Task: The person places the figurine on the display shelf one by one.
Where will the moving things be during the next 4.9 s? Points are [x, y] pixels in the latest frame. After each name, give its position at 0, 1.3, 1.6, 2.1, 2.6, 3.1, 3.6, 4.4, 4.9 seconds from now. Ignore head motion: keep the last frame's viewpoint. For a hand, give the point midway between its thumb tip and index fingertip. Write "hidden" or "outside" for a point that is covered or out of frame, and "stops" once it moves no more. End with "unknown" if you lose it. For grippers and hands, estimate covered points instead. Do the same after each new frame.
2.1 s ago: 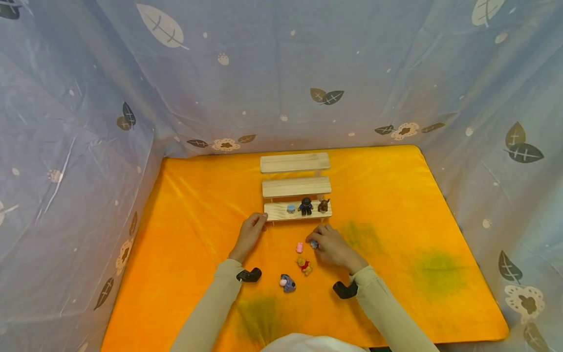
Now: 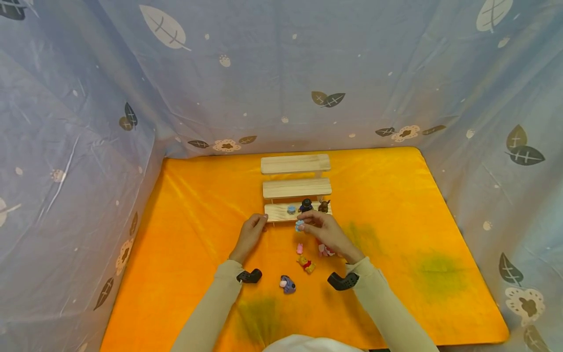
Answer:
small light blue figurine: [300, 226] [289, 197] [287, 196] [283, 199] [277, 205] stops
right hand: [300, 224] [289, 196] [286, 195] [282, 200] [275, 205] stops

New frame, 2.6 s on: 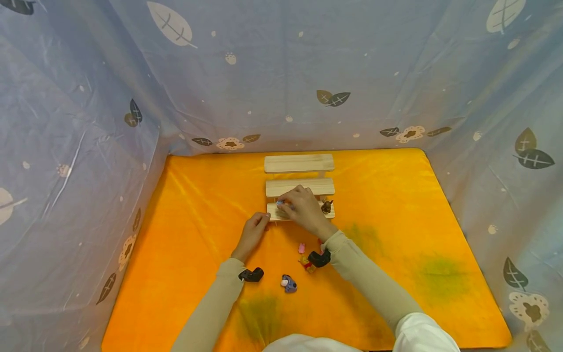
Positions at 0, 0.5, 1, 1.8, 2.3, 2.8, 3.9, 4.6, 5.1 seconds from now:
right hand: [279, 205] [277, 209] [278, 209] [278, 209] [278, 207] [282, 206] [320, 209] [328, 227] [333, 241]

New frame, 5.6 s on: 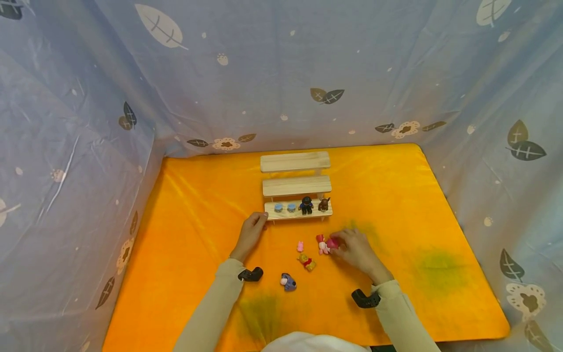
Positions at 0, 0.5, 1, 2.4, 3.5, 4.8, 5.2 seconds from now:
dark pink bear figurine: [333, 243] [333, 243] [335, 237] [335, 227] [336, 217] [335, 194] [338, 183]
right hand: [332, 245] [332, 245] [334, 239] [334, 226] [340, 212] [337, 189] [343, 179]

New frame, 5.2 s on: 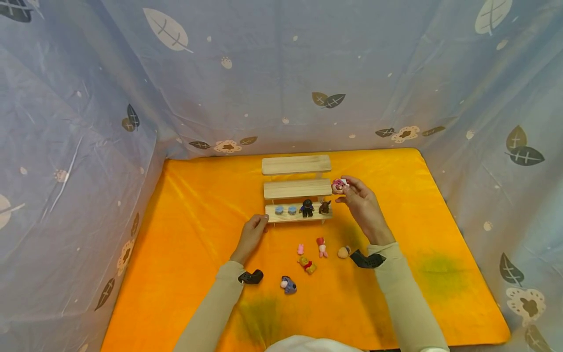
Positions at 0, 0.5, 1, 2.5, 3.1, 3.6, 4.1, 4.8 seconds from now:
dark pink bear figurine: [340, 186] [341, 173] [329, 171] [322, 183] stops
right hand: [344, 182] [345, 169] [336, 167] [327, 177] [327, 179] [326, 180] [333, 177] [336, 196]

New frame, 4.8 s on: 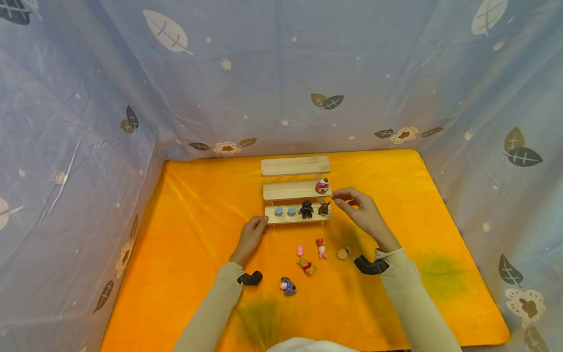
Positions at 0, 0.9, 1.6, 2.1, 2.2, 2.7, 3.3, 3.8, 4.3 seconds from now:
right hand: [335, 198] [323, 239] [316, 252] [319, 261] [319, 260] [319, 253] [318, 253] stops

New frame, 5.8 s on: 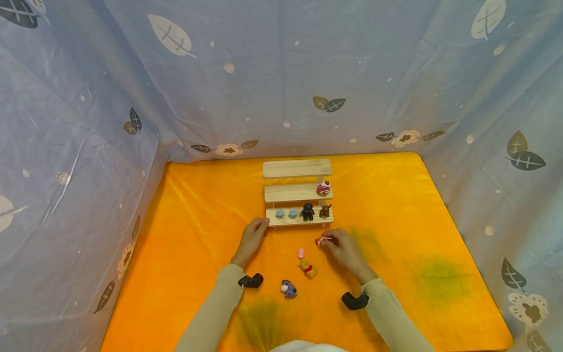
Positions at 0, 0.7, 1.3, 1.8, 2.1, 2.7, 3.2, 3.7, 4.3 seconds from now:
pink and red Piglet figurine: [322, 241] [322, 237] [325, 230] [325, 215] [326, 205] [318, 188] [307, 177] [305, 177] [303, 184]
right hand: [324, 241] [326, 235] [329, 225] [333, 207] [332, 194] [323, 178] [312, 168] [308, 170] [307, 176]

